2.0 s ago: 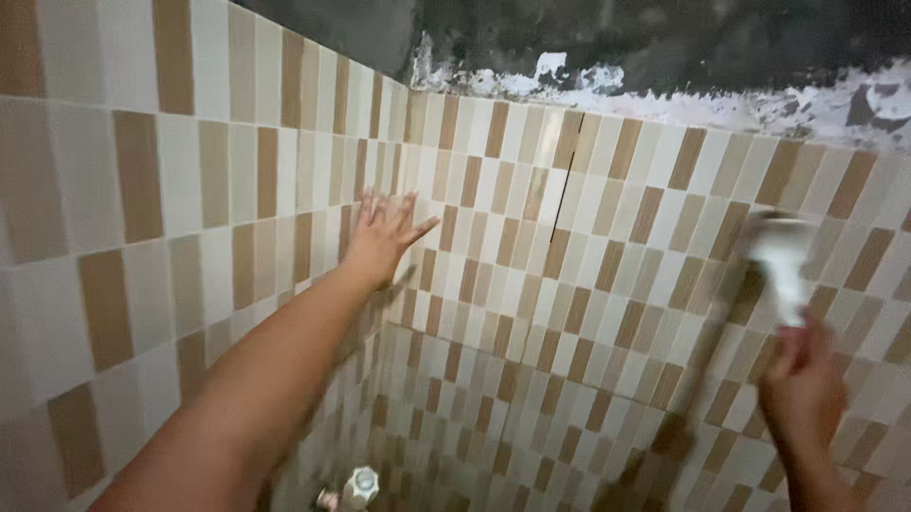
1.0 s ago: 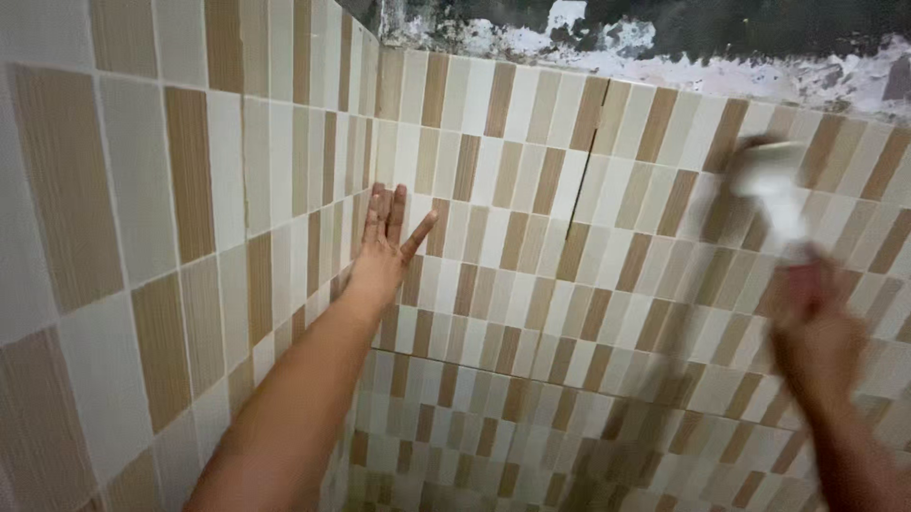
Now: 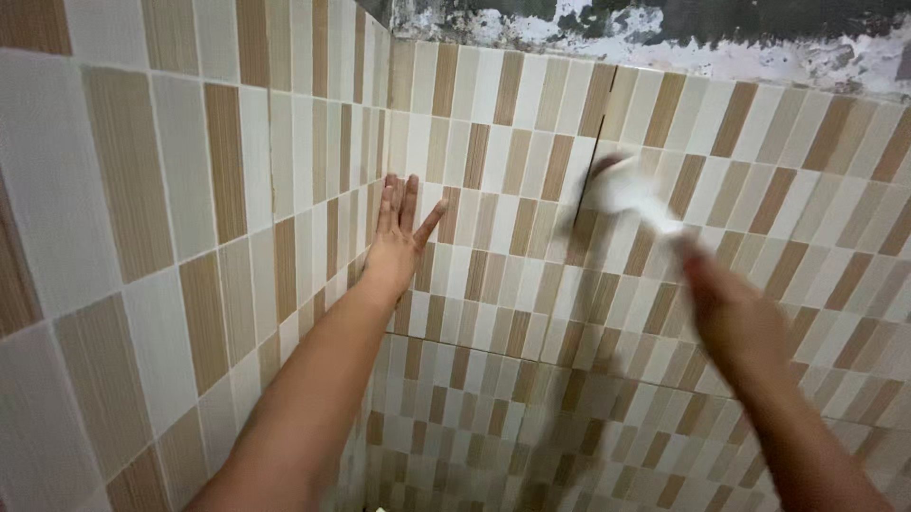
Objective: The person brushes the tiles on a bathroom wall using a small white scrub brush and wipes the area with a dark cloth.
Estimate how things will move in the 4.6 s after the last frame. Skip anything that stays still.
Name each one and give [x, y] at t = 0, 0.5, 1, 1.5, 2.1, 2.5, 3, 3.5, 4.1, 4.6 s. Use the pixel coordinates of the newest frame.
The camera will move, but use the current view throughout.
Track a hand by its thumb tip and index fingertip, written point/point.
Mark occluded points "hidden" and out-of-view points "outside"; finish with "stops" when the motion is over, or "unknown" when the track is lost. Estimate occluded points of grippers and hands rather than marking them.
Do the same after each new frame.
white scrub brush with red handle: [653, 212] [734, 250] [700, 265] [705, 266] [819, 230] [643, 266] [699, 265] [696, 245] [718, 262] [752, 290]
left hand: [389, 287]/[444, 198] [387, 290]/[441, 188] [394, 278]/[449, 182] [394, 289]/[447, 184] [381, 286]/[441, 190] [381, 294]/[434, 192] [385, 285]/[438, 200] [385, 308]/[437, 201] [385, 304]/[435, 211] [427, 314]/[450, 221]
right hand: [688, 280]/[692, 273] [759, 323]/[767, 288] [730, 329]/[743, 302] [738, 331]/[740, 305] [806, 290]/[810, 280] [683, 328]/[676, 298] [726, 326]/[734, 293] [711, 300]/[717, 270] [700, 313]/[718, 286] [735, 348]/[756, 319]

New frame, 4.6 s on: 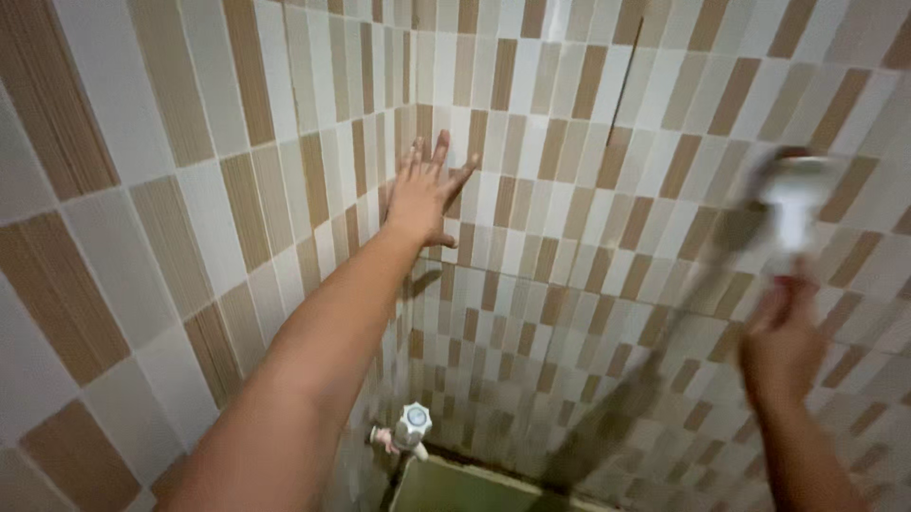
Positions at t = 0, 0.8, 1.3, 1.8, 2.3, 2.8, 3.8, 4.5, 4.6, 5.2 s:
white scrub brush with red handle: [791, 230] [687, 262] [629, 286] [624, 291] [567, 326] [582, 304] [508, 316] [511, 319] [507, 318] [494, 333]
left hand: [452, 250]/[476, 156] [492, 337]/[526, 255] [512, 346]/[568, 269] [472, 373]/[521, 298] [434, 388]/[474, 311] [422, 403]/[451, 328] [386, 400]/[436, 325] [410, 397]/[444, 325] [413, 401]/[445, 326] [427, 386]/[432, 313]
right hand: [764, 288]/[791, 260] [707, 320]/[710, 316] [683, 323]/[675, 309] [654, 343]/[647, 322] [616, 356]/[595, 337] [611, 355]/[599, 334] [535, 360]/[527, 330] [541, 351]/[530, 330] [542, 352]/[527, 328] [533, 356]/[511, 337]

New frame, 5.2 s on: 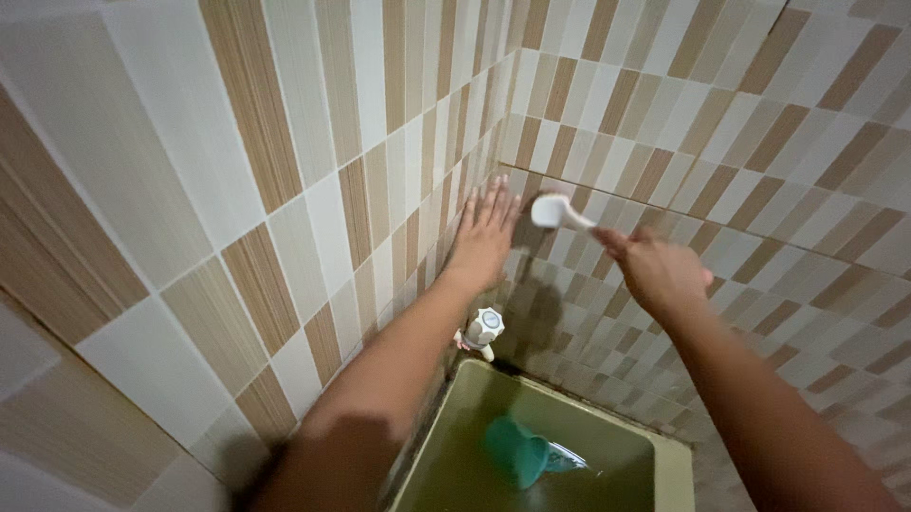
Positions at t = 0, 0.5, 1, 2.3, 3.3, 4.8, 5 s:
white scrub brush with red handle: [581, 222] [617, 229] [683, 203] [766, 241] [719, 277] [700, 285] [701, 264]
left hand: [497, 270]/[512, 195] [485, 259]/[530, 204] [503, 281]/[541, 206] [507, 295]/[553, 223] [504, 300]/[550, 232] [498, 321]/[549, 250] [492, 320]/[538, 251]
right hand: [624, 250]/[599, 228] [647, 276]/[632, 250] [707, 261]/[696, 234] [787, 297]/[785, 286] [761, 317]/[748, 297] [742, 326]/[734, 309] [727, 315]/[716, 299]

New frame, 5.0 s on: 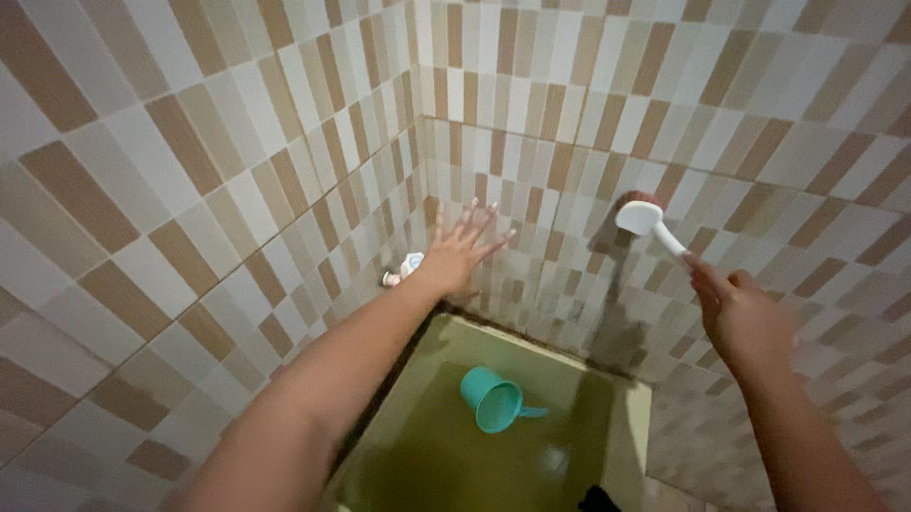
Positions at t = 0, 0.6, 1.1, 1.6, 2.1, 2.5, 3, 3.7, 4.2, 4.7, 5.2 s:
white scrub brush with red handle: [669, 240] [624, 237] [604, 248] [604, 240] [620, 214] [570, 231] [546, 202] [543, 208] [596, 245] [655, 251] [690, 243]
left hand: [474, 297]/[514, 231] [487, 285]/[499, 232] [483, 274]/[493, 219] [485, 268]/[493, 206] [490, 273]/[499, 211] [490, 273]/[496, 203] [486, 269]/[490, 197] [487, 271]/[490, 198] [485, 274]/[494, 204] [484, 275]/[491, 208] [484, 274]/[487, 207]
right hand: [693, 288]/[686, 273] [642, 283]/[640, 267] [631, 284]/[637, 281] [631, 275]/[627, 255] [630, 266]/[629, 248] [591, 268]/[585, 247] [569, 248]/[564, 226] [567, 248]/[559, 231] [628, 281]/[617, 260] [684, 298]/[684, 283] [703, 298]/[701, 279]

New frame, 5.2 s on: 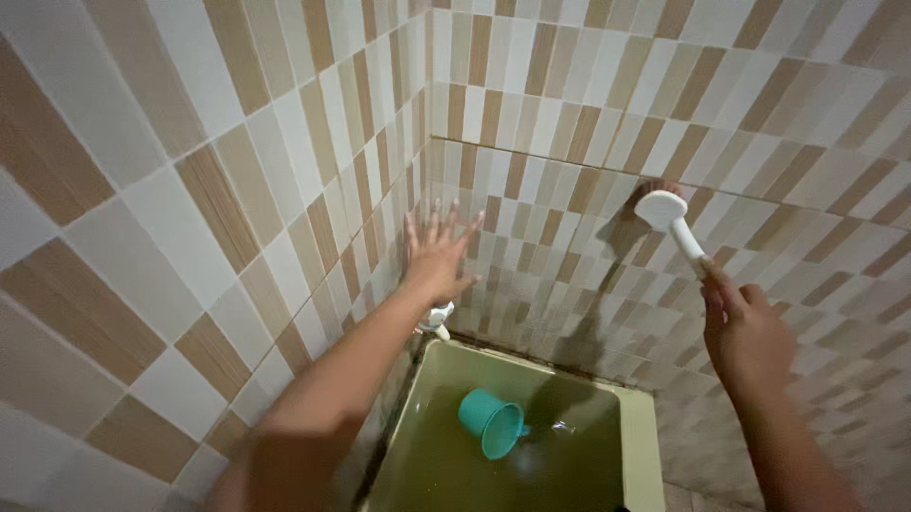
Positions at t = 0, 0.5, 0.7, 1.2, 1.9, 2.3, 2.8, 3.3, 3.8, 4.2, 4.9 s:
white scrub brush with red handle: [686, 242] [658, 257] [663, 251] [719, 233] [668, 252] [676, 231] [678, 230] [657, 220] [616, 237] [618, 220] [582, 256]
left hand: [479, 280]/[481, 211] [492, 279]/[501, 206] [497, 282]/[507, 207] [513, 290]/[538, 216] [533, 296]/[568, 227] [537, 308]/[567, 241] [542, 309]/[569, 241] [536, 316]/[564, 248] [523, 315]/[543, 247] [511, 309]/[534, 242] [512, 277]/[513, 225]
right hand: [701, 295]/[697, 277] [690, 302]/[684, 284] [701, 290]/[693, 270] [727, 290]/[722, 269] [700, 294]/[691, 273] [710, 277]/[701, 255] [703, 276]/[697, 255] [672, 276]/[666, 256] [648, 272]/[640, 253] [655, 272]/[638, 246] [619, 299]/[603, 276]

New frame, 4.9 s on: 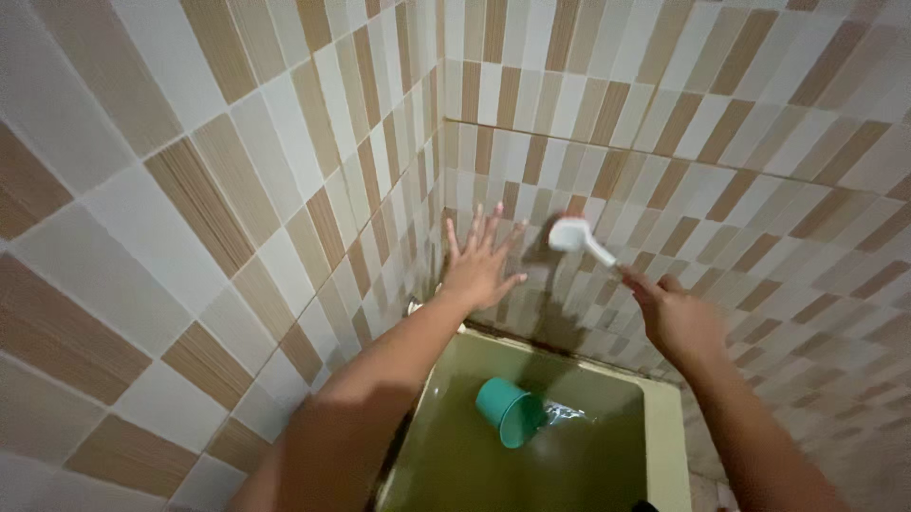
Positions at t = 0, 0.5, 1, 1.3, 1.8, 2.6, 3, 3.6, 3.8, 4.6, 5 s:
white scrub brush with red handle: [599, 252] [608, 249] [606, 260] [613, 262] [619, 268] [681, 241] [656, 260] [630, 258] [633, 253] [689, 345] [684, 441]
left hand: [524, 277]/[523, 221] [535, 285]/[538, 228] [542, 296]/[538, 230] [541, 301]/[539, 233] [541, 304]/[541, 236] [537, 306]/[537, 235] [537, 305]/[538, 234] [537, 310]/[539, 236] [540, 310]/[542, 236] [527, 318]/[526, 244] [566, 379]/[568, 316]
right hand: [641, 297]/[623, 272] [637, 296]/[628, 281] [643, 302]/[633, 281] [646, 307]/[639, 285] [650, 308]/[641, 284] [693, 300]/[690, 271] [687, 313]/[681, 284] [661, 302]/[653, 283] [650, 303]/[645, 284] [715, 389]/[711, 369] [696, 462]/[697, 454]

